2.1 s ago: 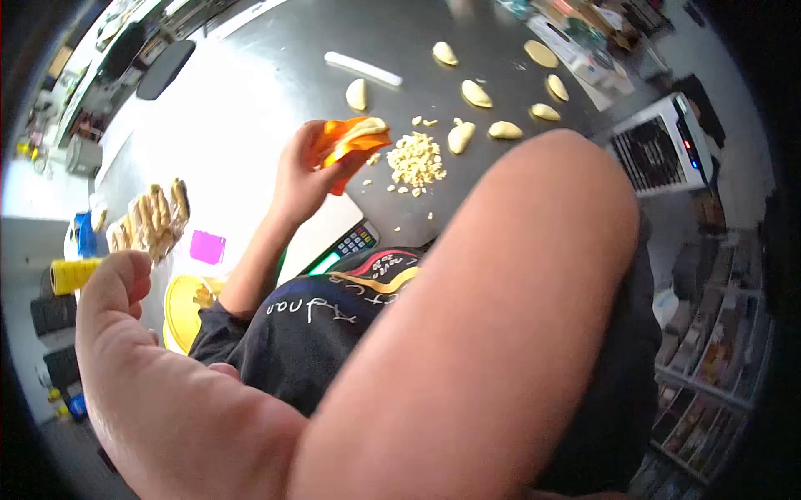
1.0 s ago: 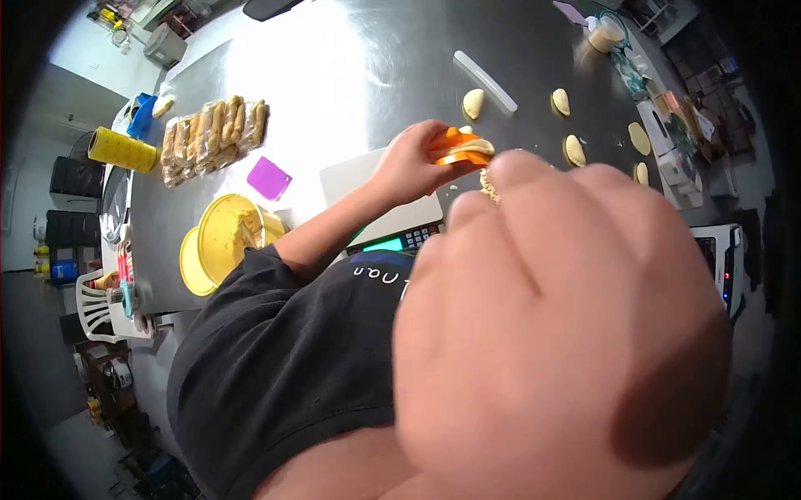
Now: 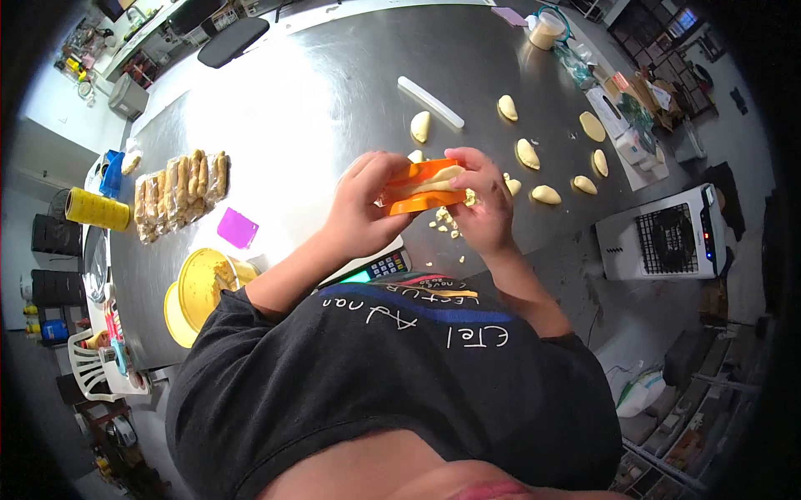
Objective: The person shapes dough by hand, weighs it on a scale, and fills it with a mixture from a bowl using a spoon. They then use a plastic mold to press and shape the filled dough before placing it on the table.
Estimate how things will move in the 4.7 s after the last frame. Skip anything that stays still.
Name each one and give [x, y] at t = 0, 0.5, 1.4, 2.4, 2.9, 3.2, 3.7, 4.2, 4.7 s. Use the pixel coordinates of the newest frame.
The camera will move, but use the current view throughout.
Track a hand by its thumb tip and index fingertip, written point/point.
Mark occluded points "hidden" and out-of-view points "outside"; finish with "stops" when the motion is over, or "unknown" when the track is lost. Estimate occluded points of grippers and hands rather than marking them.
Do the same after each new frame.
orange plastic dumpling mold: [423, 186] [425, 191] [409, 198] [437, 195] [452, 189] [475, 185] [495, 174] stops
filled dough empanada: [428, 184] [432, 187] [421, 194] hidden hidden [480, 186] [500, 173] stops
left hand: [416, 207]/[406, 170] [418, 211]/[408, 174] [415, 217]/[400, 186] [444, 213]/[426, 181] [452, 211]/[439, 179] [477, 205]/[464, 171] [496, 195]/[483, 159] [491, 189]/[478, 154] [488, 191]/[490, 157]
right hand: [438, 198]/[449, 178] [443, 196]/[458, 193] [485, 186]/[474, 185] [454, 172]/[453, 168] [473, 170]/[474, 171] [497, 174]/[500, 175] [521, 168]/[522, 161] [517, 163]/[522, 154] [525, 150]/[520, 150]

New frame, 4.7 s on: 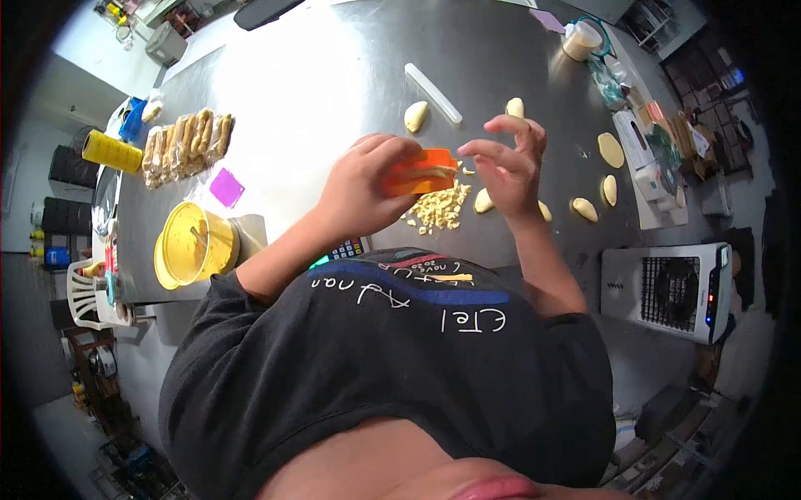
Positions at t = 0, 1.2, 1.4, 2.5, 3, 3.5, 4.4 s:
orange plastic dumpling mold: [421, 172] [424, 197] [417, 180] [420, 174] [422, 179] [417, 175] [396, 178]
filled dough empanada: [423, 174] hidden hidden [420, 175] [424, 180] [415, 180] [396, 180]
left hand: [412, 191]/[416, 154] [427, 202]/[430, 168] [417, 197]/[417, 163] [420, 191]/[412, 157] [414, 195]/[414, 160] [417, 197]/[419, 124] [383, 199]/[375, 139]
right hand: [476, 152]/[465, 150] [427, 193]/[424, 187] [443, 184]/[443, 180] [465, 168]/[457, 149] [482, 167]/[472, 148] [471, 156]/[465, 149] [471, 155]/[472, 148]

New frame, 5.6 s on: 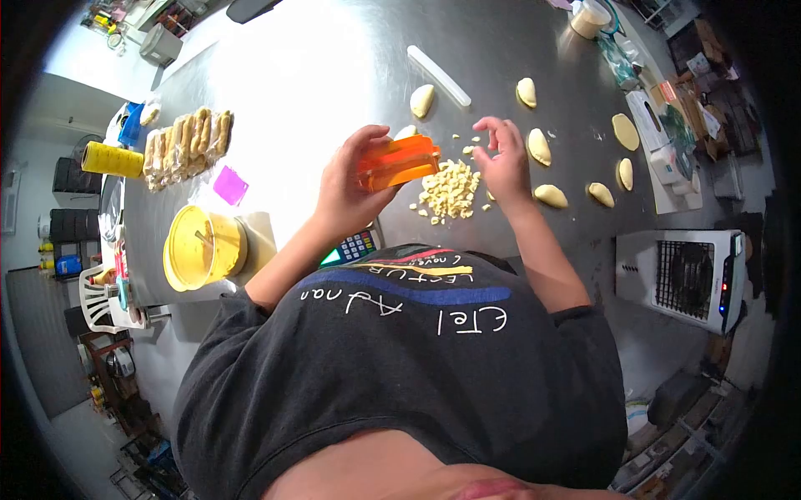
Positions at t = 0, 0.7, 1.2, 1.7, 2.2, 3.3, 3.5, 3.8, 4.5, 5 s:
orange plastic dumpling mold: [397, 162] [430, 170] [417, 142] [365, 160] [319, 196] stops
filled dough empanada: [399, 164] [410, 157] [416, 144] [380, 168] [331, 185] [301, 218] [314, 213] [364, 204] [525, 170] [537, 164]
left hand: [399, 184]/[383, 131] [378, 144]/[393, 140] [398, 174]/[394, 164] [363, 208]/[353, 198] [293, 208]/[290, 200] [285, 211]/[290, 206] [295, 202]/[299, 199] [340, 186]/[351, 182] [509, 162]/[505, 159] [524, 151]/[520, 146]
right hand: [480, 151]/[479, 126] [450, 161]/[454, 160] [434, 161]/[446, 127] [372, 189]/[386, 158] [324, 196]/[332, 166] [295, 232]/[301, 208] [313, 226]/[315, 201] [363, 217]/[361, 189] [522, 180]/[518, 156] [536, 172]/[529, 149]

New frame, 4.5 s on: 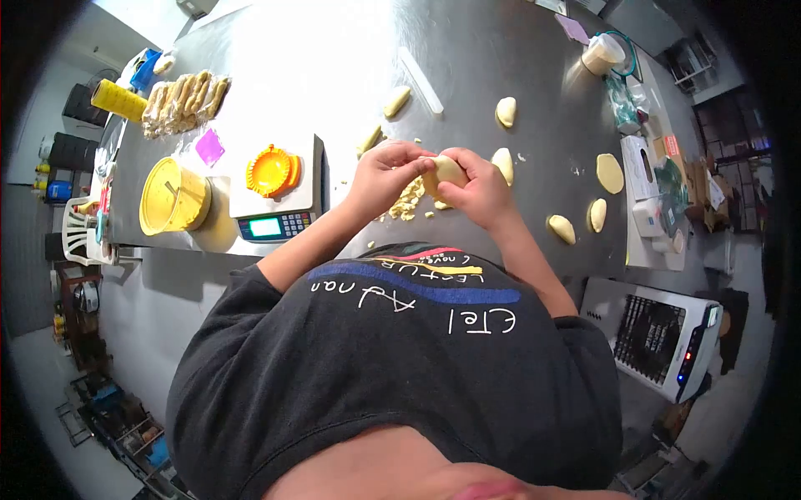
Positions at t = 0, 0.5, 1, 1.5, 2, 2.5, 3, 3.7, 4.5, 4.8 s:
filled dough empanada: [444, 176] [461, 173] [454, 181] [460, 188] [456, 183] [463, 182] [455, 181] [453, 178] [407, 172] [387, 173]
left hand: [427, 165]/[427, 163] [444, 157]/[448, 153] [442, 164]/[443, 164] [442, 169]/[445, 165] [438, 170]/[439, 168] [446, 177]/[452, 166] [435, 173]/[440, 172] [435, 175]/[435, 168] [386, 178]/[386, 173] [364, 176]/[369, 172]
right hand: [438, 186]/[441, 161] [456, 181]/[457, 157] [454, 189]/[455, 152] [460, 198]/[465, 144] [456, 192]/[464, 138] [460, 190]/[481, 131] [456, 189]/[467, 133] [454, 184]/[458, 140] [403, 178]/[407, 144] [384, 176]/[391, 144]

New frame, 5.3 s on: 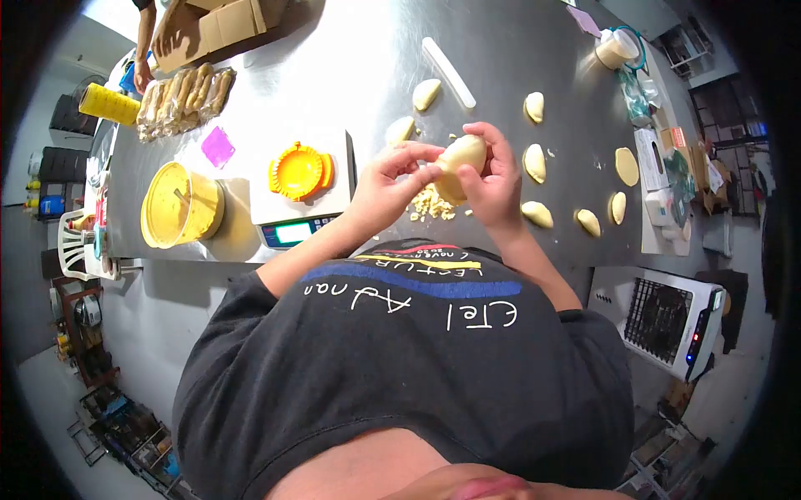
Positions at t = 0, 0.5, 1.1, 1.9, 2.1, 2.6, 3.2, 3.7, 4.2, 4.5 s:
filled dough empanada: [459, 165] [464, 163] [482, 166] [489, 159] [488, 157] [489, 152] [495, 146] [497, 140] [507, 139] [542, 152]
left hand: [436, 168]/[439, 154] [439, 166]/[440, 165] [460, 179]/[458, 166] [456, 165]/[462, 157] [459, 172]/[458, 164] [451, 157]/[463, 156] [457, 160]/[463, 151] [456, 147]/[468, 144] [464, 154]/[471, 150] [501, 150]/[513, 153]
right hand: [457, 165]/[466, 131] [463, 164]/[471, 130] [481, 165]/[494, 132] [486, 157]/[500, 121] [486, 156]/[501, 122] [490, 148]/[504, 115] [496, 142]/[512, 115] [501, 134]/[518, 108] [512, 134]/[529, 111] [547, 146]/[568, 124]

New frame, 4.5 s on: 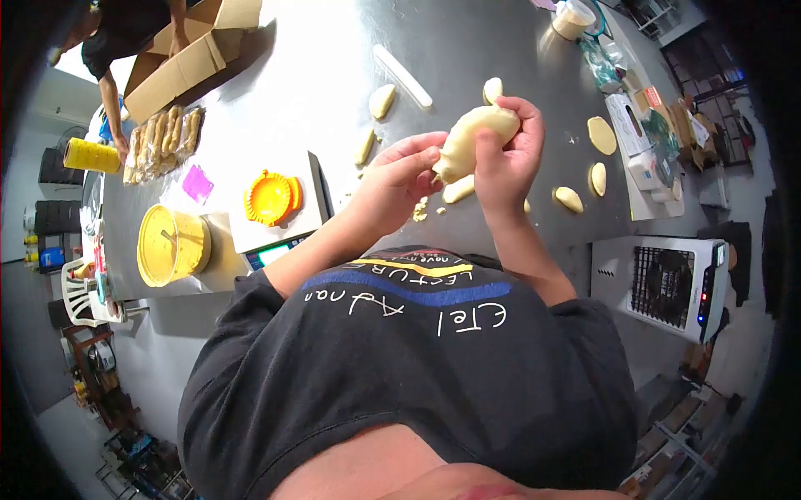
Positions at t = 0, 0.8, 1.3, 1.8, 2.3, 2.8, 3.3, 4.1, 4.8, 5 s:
filled dough empanada: [476, 137] [634, 139] [659, 143] [655, 133] [658, 128] [660, 128] [660, 127] [661, 133] [652, 124] [650, 123]
left hand: [432, 146]/[448, 146] [607, 152]/[605, 146] [642, 161]/[640, 150] [638, 152]/[636, 144] [642, 150]/[635, 140] [642, 144]/[639, 138] [641, 144]/[639, 138] [636, 145]/[635, 133] [633, 128]/[630, 124] [636, 133]/[629, 124]
right hand: [479, 130]/[499, 103] [640, 137]/[650, 123] [663, 139]/[672, 127] [660, 133]/[667, 120] [664, 127]/[671, 117] [667, 127]/[675, 118] [667, 129]/[677, 120] [672, 135]/[680, 123] [656, 131]/[669, 122] [652, 128]/[667, 120]

